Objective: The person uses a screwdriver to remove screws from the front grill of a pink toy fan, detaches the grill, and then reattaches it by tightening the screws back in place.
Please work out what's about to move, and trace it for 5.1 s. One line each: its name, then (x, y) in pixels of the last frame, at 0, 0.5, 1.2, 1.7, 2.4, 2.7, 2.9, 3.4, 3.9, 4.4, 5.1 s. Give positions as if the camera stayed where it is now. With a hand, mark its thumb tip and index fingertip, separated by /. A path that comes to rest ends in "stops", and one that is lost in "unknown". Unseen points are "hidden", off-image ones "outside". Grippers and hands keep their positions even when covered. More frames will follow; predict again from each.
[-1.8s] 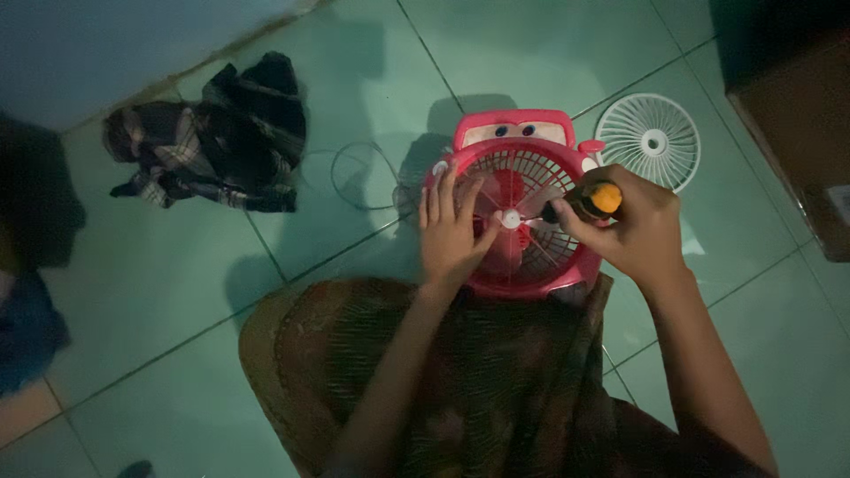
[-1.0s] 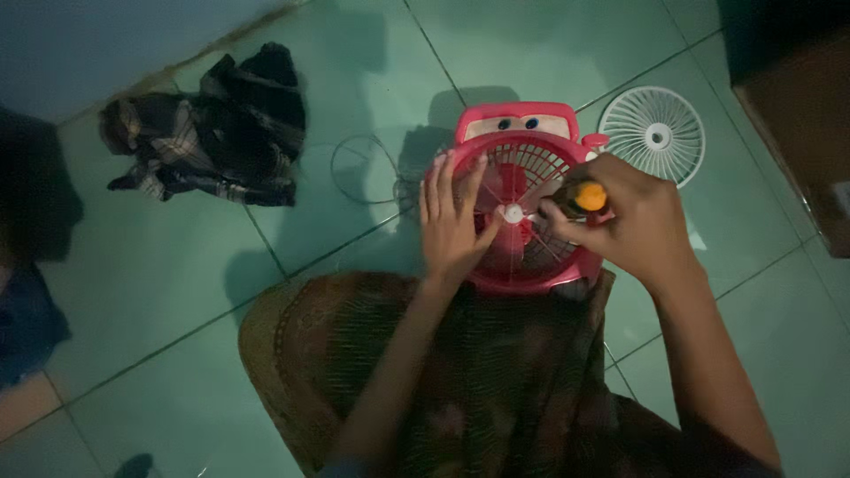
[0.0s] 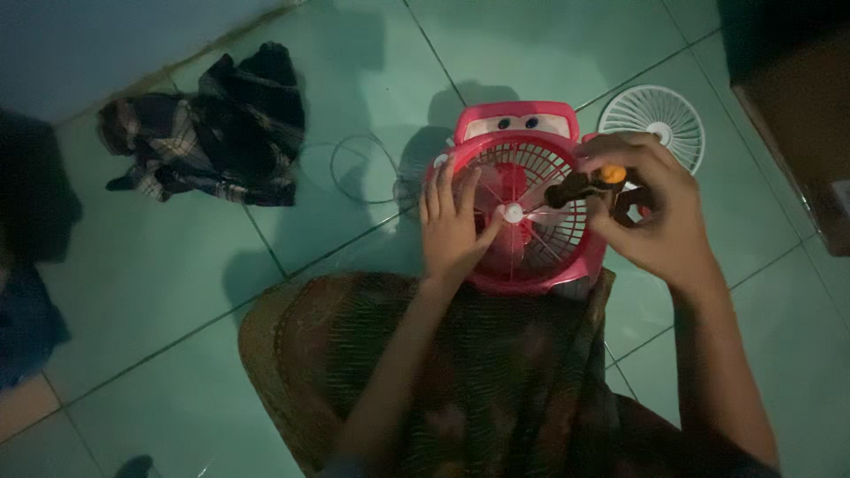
screwdriver with black and orange handle: (576, 187) (569, 187) (587, 188) (704, 193) (667, 204) (651, 212) (641, 214) (632, 220) (665, 239) (652, 253) (622, 236)
small metal screw: hidden hidden hidden hidden (588, 204) (557, 221) (542, 228) (552, 233) hidden hidden hidden
left hand: (501, 210)/(473, 166) (502, 211)/(466, 159) (503, 211)/(462, 159) (499, 211)/(463, 165) (499, 205)/(455, 161) (497, 204)/(442, 158) (522, 233)/(488, 169) (539, 246)/(544, 226) (479, 199)/(474, 183) (479, 192)/(472, 169) (473, 203)/(463, 192)
right hand: (589, 199)/(589, 166) (547, 195)/(583, 163) (579, 192)/(613, 155) (772, 183)/(741, 198) (727, 191)/(699, 203) (717, 190)/(690, 200) (707, 189)/(685, 198) (692, 192)/(676, 198) (712, 239)/(696, 247) (679, 279)/(661, 276) (645, 251)/(662, 253)

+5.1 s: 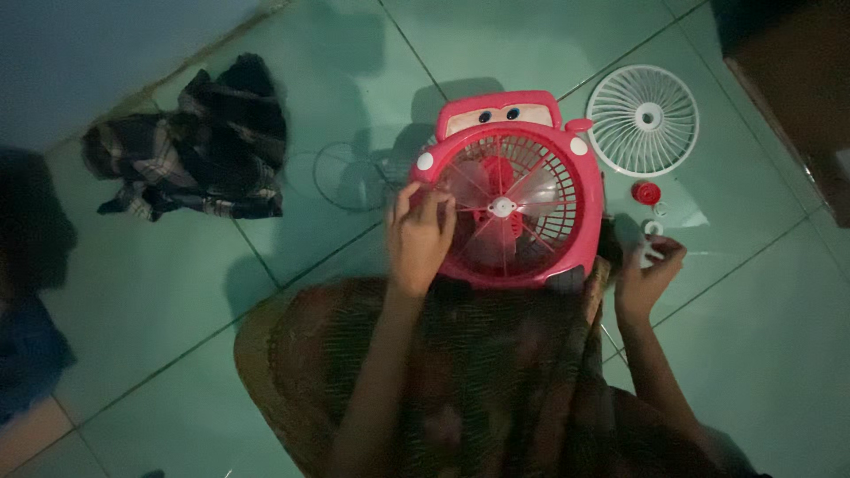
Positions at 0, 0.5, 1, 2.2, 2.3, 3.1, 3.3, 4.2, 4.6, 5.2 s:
screwdriver with black and orange handle: (610, 236) (610, 236) (610, 236) (610, 236) (610, 236) (610, 236) (610, 236) (692, 174) (529, 125) (554, 111)
small metal screw: hidden (532, 237) (535, 239) (662, 247) (658, 244) (668, 244) hidden hidden hidden hidden
left hand: (451, 203)/(441, 192) (520, 248)/(522, 232) (528, 258)/(527, 244) (435, 173)/(414, 152) (435, 173)/(415, 150) (438, 178)/(420, 157) (430, 179)/(413, 158) stops
right hand: (637, 238)/(654, 239) (530, 257)/(525, 249) (539, 255)/(533, 252) (669, 239)/(669, 233) (665, 241)/(666, 235) (660, 235)/(669, 224) (611, 254)/(627, 255) (706, 185)/(706, 191) (517, 138)/(533, 119) (540, 136)/(562, 102)

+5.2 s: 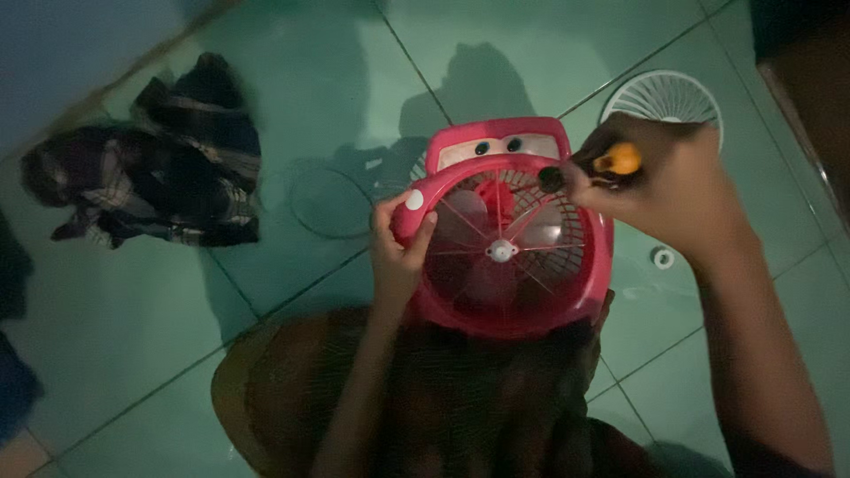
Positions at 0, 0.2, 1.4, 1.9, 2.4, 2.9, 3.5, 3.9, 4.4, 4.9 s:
screwdriver with black and orange handle: (579, 170) (531, 175) (491, 175) (492, 171) (491, 176) (486, 174) (483, 174) (471, 180) (476, 174) (475, 184)
left hand: (428, 217)/(410, 199) (431, 218)/(411, 201) (468, 237)/(476, 196) (474, 214)/(458, 200) (473, 224)/(457, 197) (479, 224)/(461, 194) (480, 225)/(460, 188) (473, 221)/(457, 188) (423, 232)/(417, 182) (425, 235)/(402, 185)
right hand: (561, 195)/(587, 155) (523, 209)/(551, 151) (476, 201)/(518, 176) (474, 194)/(483, 144) (476, 198)/(492, 160) (471, 196)/(488, 160) (467, 195)/(491, 163) (465, 200)/(485, 166) (461, 198)/(480, 165) (466, 192)/(490, 160)

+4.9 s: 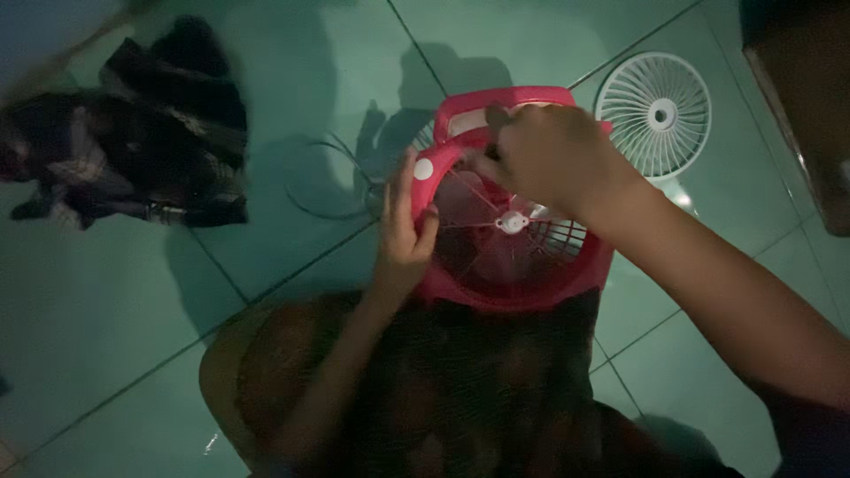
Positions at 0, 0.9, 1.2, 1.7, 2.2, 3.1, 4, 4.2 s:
screwdriver with black and orange handle: (491, 154) (496, 151) (504, 136) hidden hidden hidden (501, 152) (504, 153)
left hand: (428, 211)/(408, 155) (438, 209)/(408, 173) (437, 210)/(414, 172) (432, 208)/(417, 165) (435, 207)/(421, 168) (439, 211)/(416, 177) (446, 219)/(413, 172) (451, 230)/(411, 181)
right hand: (478, 164)/(503, 131) (485, 167)/(506, 120) (483, 154)/(523, 135) (493, 164)/(486, 140) (517, 152)/(515, 149) (484, 148)/(506, 123) (503, 186)/(513, 158) (497, 169)/(518, 142)

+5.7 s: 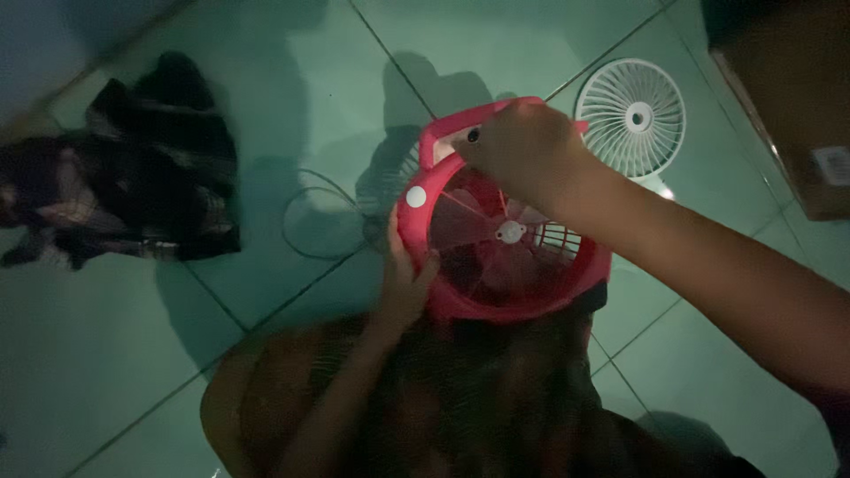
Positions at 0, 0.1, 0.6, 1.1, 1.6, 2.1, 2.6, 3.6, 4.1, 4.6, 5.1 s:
left hand: (437, 246)/(400, 200) (435, 243)/(400, 198) (430, 237)/(394, 187) (421, 244)/(392, 187) (420, 243)/(390, 187) (420, 247)/(391, 187) (422, 245)/(392, 188) (423, 234)/(410, 180) (429, 234)/(394, 188) (430, 234)/(402, 195) (429, 242)/(411, 197)
right hand: (490, 160)/(473, 156) (485, 161)/(482, 147) (518, 177)/(497, 154) (480, 163)/(522, 154) (516, 172)/(489, 159) (475, 176)/(531, 155) (516, 176)/(478, 165) (515, 189)/(486, 171) (497, 188)/(521, 155) (514, 167)/(459, 149) (486, 157)/(529, 160)

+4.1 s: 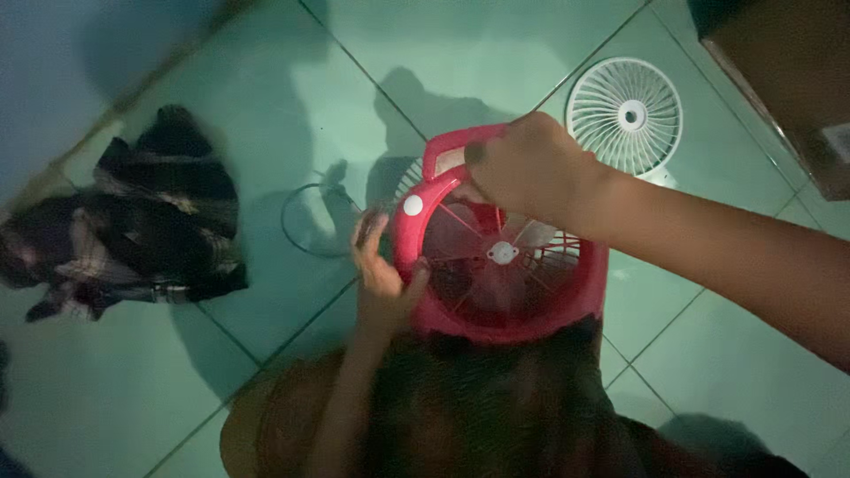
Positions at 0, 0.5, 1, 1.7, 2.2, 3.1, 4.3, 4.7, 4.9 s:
left hand: (424, 257)/(384, 217) (426, 256)/(393, 222) stops
right hand: (484, 207)/(504, 172) (497, 186)/(441, 174) (469, 178)/(512, 176) (501, 197)/(487, 184) (493, 196)/(485, 168) (499, 217)/(463, 206) (499, 204)/(459, 174) (481, 207)/(488, 164) (475, 209)/(457, 172)

